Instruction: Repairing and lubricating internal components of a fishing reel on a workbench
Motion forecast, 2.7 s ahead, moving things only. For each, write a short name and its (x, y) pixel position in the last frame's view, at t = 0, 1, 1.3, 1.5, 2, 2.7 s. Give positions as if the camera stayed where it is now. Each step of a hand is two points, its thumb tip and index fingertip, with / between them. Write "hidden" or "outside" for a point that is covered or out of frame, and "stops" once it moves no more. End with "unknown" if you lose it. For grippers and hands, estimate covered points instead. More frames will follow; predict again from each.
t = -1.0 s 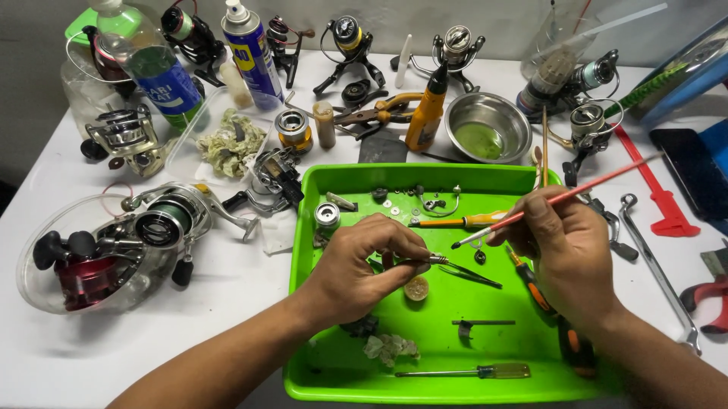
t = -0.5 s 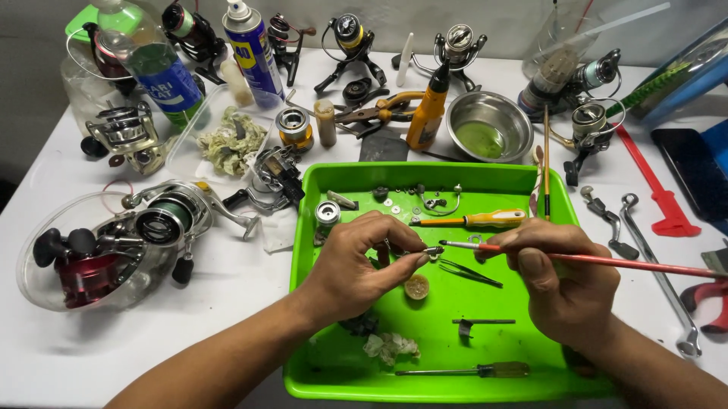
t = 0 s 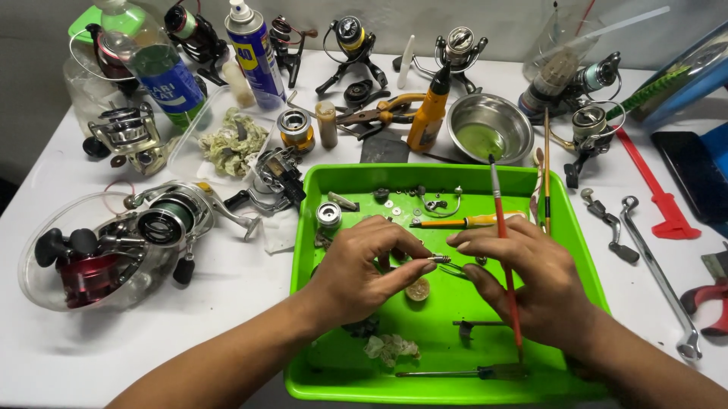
red-handled paintbrush: (506, 259) (520, 232) (506, 248) (493, 270) (466, 293) (468, 301)
small metal pinion gear: (437, 260) (403, 217) (390, 205) (375, 192) (378, 195) (383, 197)
left hand: (433, 266)/(425, 261) (392, 210)/(392, 230) (379, 200)/(382, 218) (360, 185)/(369, 205) (365, 188)/(372, 207) (370, 192)/(376, 208)
right hand: (465, 271)/(464, 252) (523, 248)/(480, 204) (506, 268)/(482, 212) (500, 283)/(473, 220) (474, 301)/(482, 291) (478, 311)/(487, 304)

